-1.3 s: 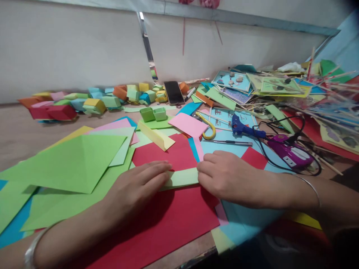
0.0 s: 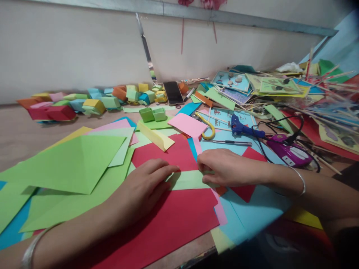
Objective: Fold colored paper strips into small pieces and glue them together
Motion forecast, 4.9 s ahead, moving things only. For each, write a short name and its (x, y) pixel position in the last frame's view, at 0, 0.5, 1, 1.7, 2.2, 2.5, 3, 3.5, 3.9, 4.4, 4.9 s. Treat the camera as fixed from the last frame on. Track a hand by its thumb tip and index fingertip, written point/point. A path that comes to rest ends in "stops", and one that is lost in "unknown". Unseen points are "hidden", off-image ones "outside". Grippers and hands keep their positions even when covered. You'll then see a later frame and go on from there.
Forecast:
light green paper strip: (187, 180) (188, 184) (188, 185) (190, 188) (190, 188) (191, 187) (189, 187) (184, 178) (183, 174) (183, 176) (183, 179)
left hand: (170, 178)/(178, 171) (168, 181)/(178, 178) (168, 182)/(176, 179) (168, 184)/(175, 182) (167, 184)/(177, 178) (168, 184)/(175, 184) (167, 184)/(175, 181) (167, 175)/(167, 182) (163, 171)/(163, 181) (165, 175)/(167, 179) (162, 178)/(164, 187)
right hand: (209, 175)/(208, 176) (209, 181)/(209, 180) (210, 182)/(210, 179) (211, 184)/(204, 180) (215, 182)/(211, 182) (216, 182)/(214, 183) (219, 181)/(218, 186) (201, 176)/(199, 175) (201, 169)/(207, 174) (202, 166)/(207, 172) (204, 168)/(210, 178)

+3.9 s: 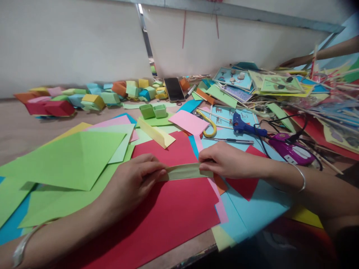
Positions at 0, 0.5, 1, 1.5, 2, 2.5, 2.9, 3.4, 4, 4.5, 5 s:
left hand: (164, 169)/(163, 179) (165, 172)/(167, 177) (162, 175)/(164, 184) (168, 176)/(174, 180) (167, 173)/(170, 178) (162, 181)/(170, 185) (163, 181)/(171, 188) (164, 179)/(170, 186) (163, 173)/(163, 183) (165, 178)/(163, 191) (170, 180)/(177, 180)
right hand: (202, 167)/(208, 172) (203, 164)/(208, 170) (205, 166)/(211, 176) (205, 169)/(213, 176) (205, 163)/(212, 169) (205, 170)/(211, 174) (205, 172)/(212, 178) (212, 172)/(212, 176) (208, 162)/(209, 166) (206, 173)/(212, 177) (206, 174)/(213, 180)

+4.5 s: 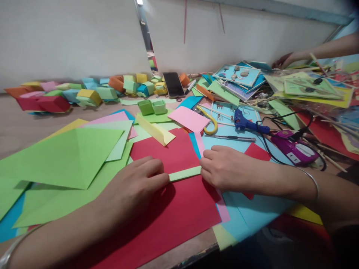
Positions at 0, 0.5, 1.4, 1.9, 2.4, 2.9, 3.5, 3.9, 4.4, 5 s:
light green paper strip: (185, 174) (186, 174) (186, 173) (185, 169) (190, 163) (190, 164) (183, 165) (185, 177) (190, 156) (190, 160)
left hand: (165, 176)/(163, 189) (170, 179)/(177, 178) (173, 179)/(170, 187) (162, 168)/(168, 175) (175, 165)/(179, 172) (184, 168)/(173, 191) (189, 162)/(179, 185) (199, 167)/(191, 194) (192, 157)/(181, 178) (185, 164)/(180, 176)
right hand: (207, 171)/(213, 175) (207, 172)/(214, 178) (212, 164)/(210, 169) (204, 166)/(205, 171) (195, 164)/(200, 168) (191, 149)/(199, 158) (195, 150)/(202, 155) (195, 157)/(206, 162) (205, 142)/(213, 145) (197, 157)/(203, 162)

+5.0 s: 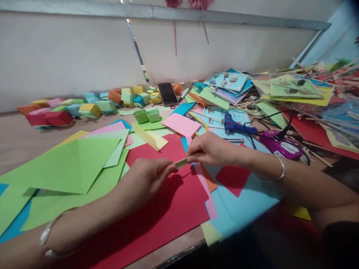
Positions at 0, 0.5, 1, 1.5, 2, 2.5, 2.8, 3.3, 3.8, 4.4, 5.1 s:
light green paper strip: (180, 162) (183, 150) (176, 161) (179, 161) (179, 168) (182, 153) (182, 165) (191, 131) (181, 160) (176, 138) (147, 139)
left hand: (174, 166)/(171, 178) (169, 154)/(168, 167) (173, 151)/(178, 173) (177, 163)/(167, 182) (176, 170)/(170, 185) (172, 156)/(165, 175) (177, 169)/(172, 183) (165, 147)/(160, 157) (174, 162)/(172, 166) (163, 146)/(159, 149) (170, 146)/(165, 156)
right hand: (187, 160)/(192, 164) (201, 120)/(198, 124) (192, 148)/(195, 155) (192, 155)/(193, 162) (182, 168)/(190, 173) (198, 145)/(205, 151) (192, 160)/(198, 168) (210, 130)/(217, 136) (192, 155)/(193, 161) (190, 147)/(182, 133) (180, 163)/(166, 155)

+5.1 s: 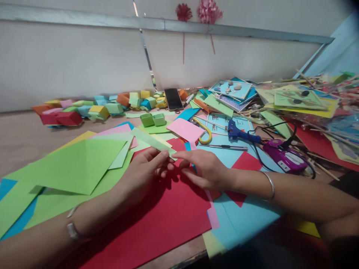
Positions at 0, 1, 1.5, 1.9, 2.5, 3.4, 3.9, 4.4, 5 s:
light green paper strip: (154, 143) (163, 145) (164, 149) (171, 143) (176, 142) (174, 138) (174, 146) (174, 147) (175, 150)
left hand: (175, 151)/(170, 160) (182, 162)/(177, 165) (184, 164)/(179, 170) (181, 169)/(178, 164) (180, 167)/(179, 163) (181, 163)/(177, 171) (175, 163)/(176, 167) (174, 164)/(172, 170) (173, 163)/(178, 169)
right hand: (184, 168)/(171, 160) (180, 165)/(179, 169) (181, 166)/(185, 164) (182, 163)/(186, 163) (182, 164)/(185, 156) (183, 161)/(177, 163) (181, 161)/(177, 162) (183, 162)/(178, 166) (181, 163)/(177, 165)

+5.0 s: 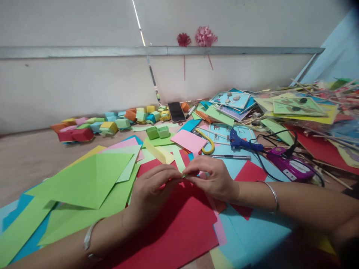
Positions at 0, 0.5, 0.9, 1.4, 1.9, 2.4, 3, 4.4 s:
light green paper strip: (179, 162) (185, 168) (182, 160) (177, 162) (177, 184) (180, 205) (180, 203) (181, 165)
left hand: (178, 176)/(182, 182) (179, 179)/(180, 186) (185, 176)/(179, 178) (187, 178)/(179, 178) (188, 178)/(181, 182) (188, 181)/(177, 177) (185, 175)/(172, 177) (188, 181)/(180, 176)
right hand: (185, 175)/(182, 177) (189, 174)/(188, 184) (189, 181)/(186, 184) (186, 180)/(187, 178) (188, 179)/(185, 179) (189, 179)/(185, 180) (189, 180)/(185, 188) (182, 184)/(188, 177)

